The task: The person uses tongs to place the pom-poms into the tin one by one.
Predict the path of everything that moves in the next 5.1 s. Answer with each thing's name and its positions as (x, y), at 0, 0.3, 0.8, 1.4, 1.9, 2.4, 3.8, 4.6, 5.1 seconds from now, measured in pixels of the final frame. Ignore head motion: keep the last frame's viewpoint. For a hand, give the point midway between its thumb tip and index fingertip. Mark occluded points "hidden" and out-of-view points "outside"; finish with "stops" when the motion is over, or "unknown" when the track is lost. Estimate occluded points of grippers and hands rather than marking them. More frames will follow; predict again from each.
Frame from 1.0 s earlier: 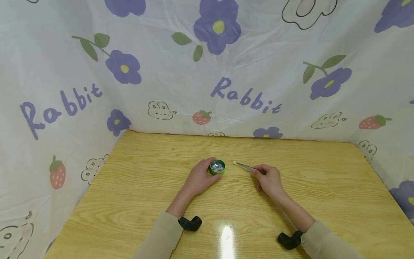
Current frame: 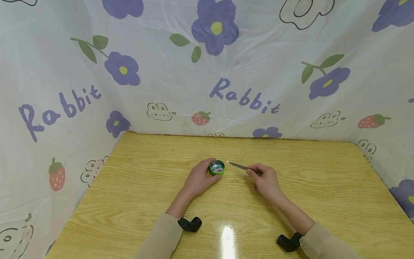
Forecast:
metal tweezers: (245, 168) (241, 170) (239, 170) (239, 170) (242, 168) (249, 169) (265, 170) (267, 173) hidden
right hand: (241, 169) (237, 170) (235, 171) (234, 171) (237, 170) (244, 170) (261, 173) (263, 176) unknown

